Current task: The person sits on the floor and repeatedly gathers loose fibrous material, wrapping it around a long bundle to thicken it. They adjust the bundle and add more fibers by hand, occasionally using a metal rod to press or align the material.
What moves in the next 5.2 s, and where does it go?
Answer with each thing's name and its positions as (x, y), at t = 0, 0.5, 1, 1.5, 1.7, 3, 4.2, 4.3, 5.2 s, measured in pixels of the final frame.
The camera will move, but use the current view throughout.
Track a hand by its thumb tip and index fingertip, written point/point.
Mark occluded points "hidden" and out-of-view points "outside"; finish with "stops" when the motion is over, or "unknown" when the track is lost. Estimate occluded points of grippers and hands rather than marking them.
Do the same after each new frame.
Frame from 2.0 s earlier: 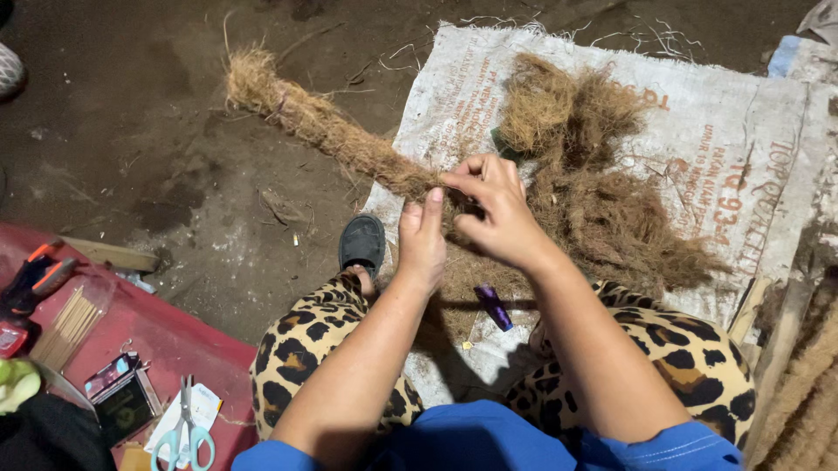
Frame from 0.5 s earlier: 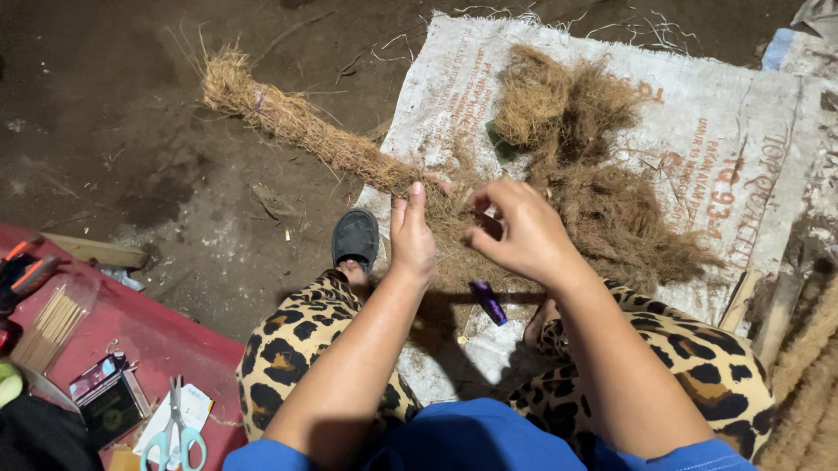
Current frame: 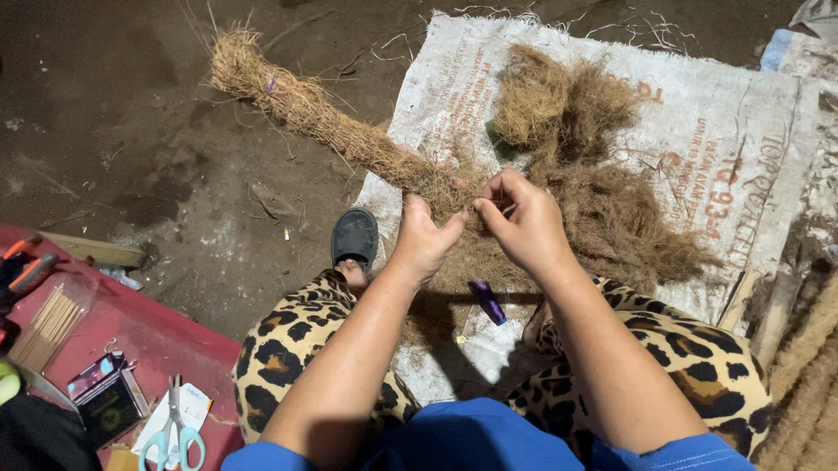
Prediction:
long pole wrapped in coconut fiber: (369, 149) (378, 147) (378, 150) (377, 149) (377, 147) (358, 152) (302, 202) (299, 188) (317, 186)
left hand: (466, 214)/(427, 191) (465, 218)/(452, 183) (453, 218)/(442, 205) (443, 217)/(444, 205) (452, 221)/(449, 197) (420, 186)/(419, 177) (392, 233)/(389, 246) (388, 226)/(395, 215) (398, 215)/(404, 196)
right hand: (478, 201)/(488, 202) (488, 184)/(496, 180) (469, 234)/(484, 212) (474, 232)/(493, 216) (467, 240)/(484, 228) (636, 175)/(646, 166) (536, 221)/(533, 208) (536, 199)/(538, 189) (577, 239)/(562, 230)

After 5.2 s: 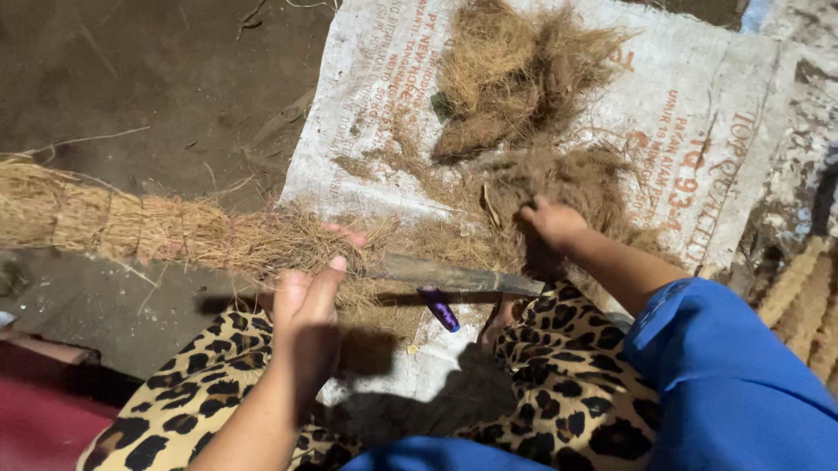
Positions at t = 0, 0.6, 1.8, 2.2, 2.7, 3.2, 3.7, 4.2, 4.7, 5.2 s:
long pole wrapped in coconut fiber: (223, 238) (248, 194) (250, 227) (256, 210) (261, 181) (315, 153) (335, 133) (331, 135) (326, 132) (319, 141)
tuft of loose coconut fiber: hidden hidden (578, 216) (623, 154) (705, 80) (636, 28) (459, 158) (396, 168) (404, 174) (424, 185)
clump of brown coconut fiber: (566, 187) (622, 89) (499, 151) (499, 151) (499, 151) (499, 151) hidden hidden hidden hidden
left hand: (342, 264)/(347, 236) (360, 233)/(340, 254) (349, 248)/(359, 224) (349, 242)/(353, 227) (367, 227)/(366, 223) (394, 196)/(382, 213) (416, 193)/(394, 203) (415, 195)/(436, 179) (413, 197)/(413, 185) (421, 210)/(428, 187)
right hand: (545, 226)/(530, 215) (692, 73)/(696, 69) (566, 236)/(577, 226) (660, 159)/(662, 146) (691, 93)/(718, 80) (637, 81)/(640, 27) (480, 208)/(496, 167) (431, 232)/(427, 193) (429, 222)/(452, 195) (462, 176)/(467, 183)

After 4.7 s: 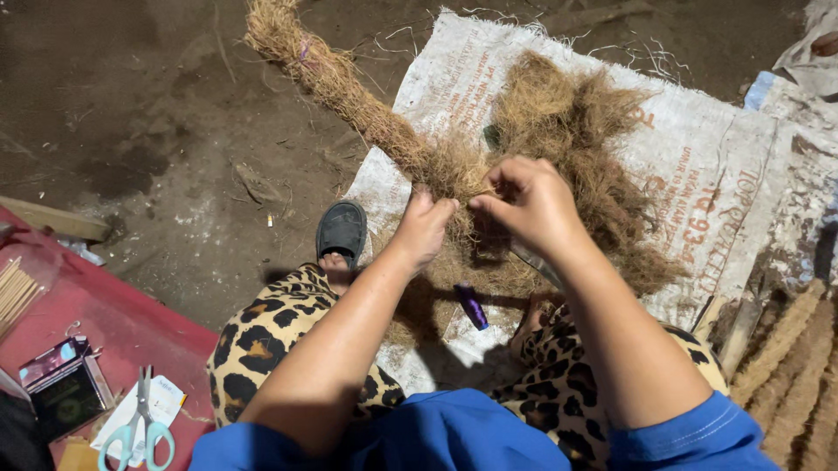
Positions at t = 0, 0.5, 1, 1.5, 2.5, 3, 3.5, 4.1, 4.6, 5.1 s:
tuft of loose coconut fiber: (456, 174) (472, 180) (460, 175) (473, 176) (454, 180) (458, 180) (460, 177) (463, 197) (463, 208) (464, 211)
left hand: (458, 198)/(457, 192) (466, 202)/(472, 189) (469, 197)/(471, 193) (457, 211)/(449, 187) (450, 208)/(454, 204) (452, 212)/(464, 190) (473, 205)/(469, 190) (442, 179)/(451, 206) (438, 179)/(461, 190) (435, 173)/(430, 211)
right hand: (474, 205)/(495, 187) (506, 170)/(508, 178) (476, 207)/(481, 167) (520, 160)/(518, 153) (457, 228)/(477, 173) (466, 222)/(483, 177) (468, 223)/(481, 173) (477, 235)/(488, 208) (481, 243)/(488, 222) (498, 229)/(502, 185)

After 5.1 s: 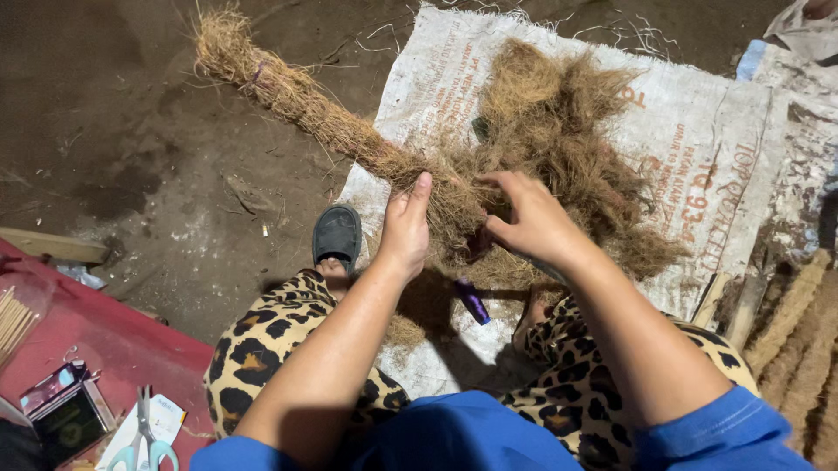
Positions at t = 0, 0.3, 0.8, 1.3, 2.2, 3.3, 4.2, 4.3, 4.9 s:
long pole wrapped in coconut fiber: (375, 153) (379, 150) (387, 149) (387, 156) (376, 166) (371, 175) (376, 271) (374, 275) (375, 264)
left hand: (422, 173)/(420, 211) (427, 174)/(428, 209) (437, 187)/(414, 167) (468, 222)/(423, 201) (434, 189)/(435, 216) (449, 204)/(467, 212) (491, 277)/(477, 289) (486, 297)/(480, 293) (503, 269)/(510, 252)
right hand: (490, 224)/(490, 180) (443, 226)/(463, 181) (453, 214)/(465, 181) (452, 210)/(457, 184) (453, 204)/(462, 175) (492, 193)/(464, 188) (495, 204)/(502, 215) (492, 199)/(505, 212) (454, 260)/(449, 245)

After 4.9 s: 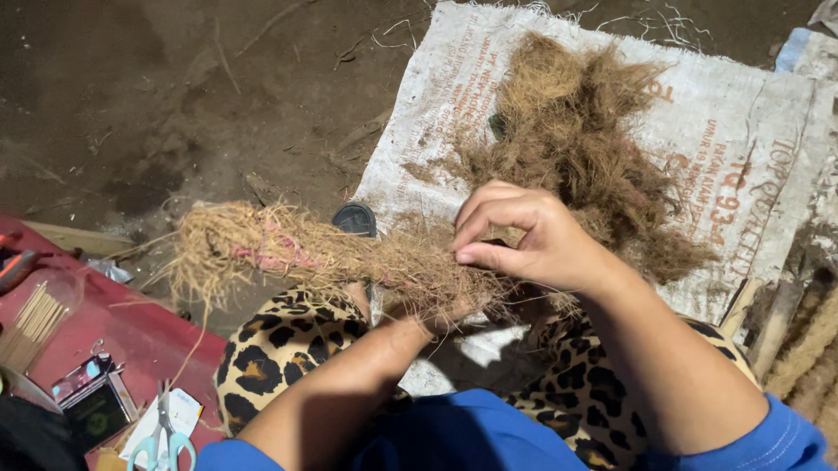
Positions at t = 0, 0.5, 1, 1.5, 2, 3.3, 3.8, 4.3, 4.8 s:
long pole wrapped in coconut fiber: (382, 264) (407, 194) (405, 158) (415, 144) (421, 137) (461, 128) (517, 137) (516, 138) (508, 141)
left hand: (511, 269)/(519, 252) (478, 232)/(502, 221) (478, 191)/(489, 197) (487, 197)/(494, 206) (485, 191)/(477, 188) (495, 207)/(488, 143) (419, 187)/(421, 180) (495, 192)/(467, 189) (502, 189)/(469, 189)
right hand: (461, 262)/(456, 246) (489, 207)/(496, 185) (483, 196)/(486, 185) (434, 213)/(441, 198) (436, 195)/(444, 186) (505, 190)/(494, 163) (569, 173)/(554, 161) (558, 166)/(546, 158) (546, 167)/(521, 163)

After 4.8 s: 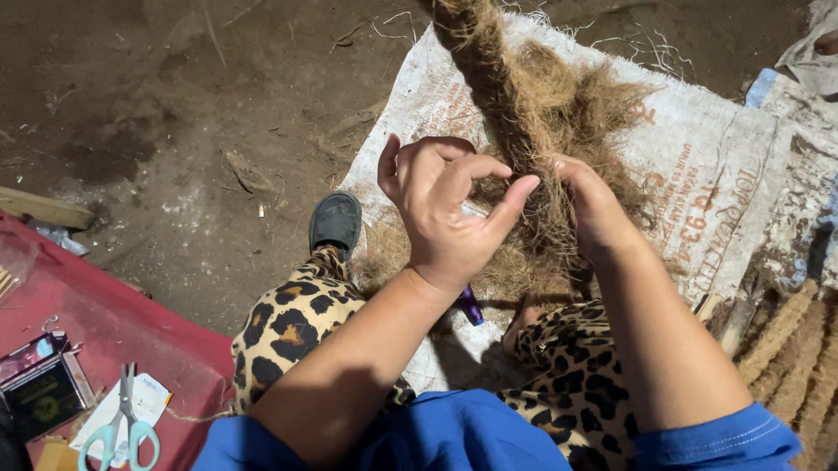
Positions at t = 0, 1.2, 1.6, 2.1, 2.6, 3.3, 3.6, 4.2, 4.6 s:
long pole wrapped in coconut fiber: (522, 137) (565, 127) (601, 139) (601, 141) (605, 146) (567, 135) (543, 133) (544, 130) (533, 126)
left hand: (534, 179)/(503, 176) (497, 179)/(494, 182) (455, 187)/(433, 209) (467, 184)/(445, 143) (452, 130)/(452, 108) (326, 72)/(328, 65) (518, 194)/(484, 176) (455, 153)/(438, 188) (476, 184)/(456, 217)
right hand: (558, 167)/(532, 161) (591, 149)/(556, 145) (630, 143)/(597, 143) (631, 146)/(598, 143) (635, 152)/(615, 140) (583, 153)/(564, 151) (573, 151)/(547, 146) (568, 155)/(537, 146) (559, 157)/(537, 151)

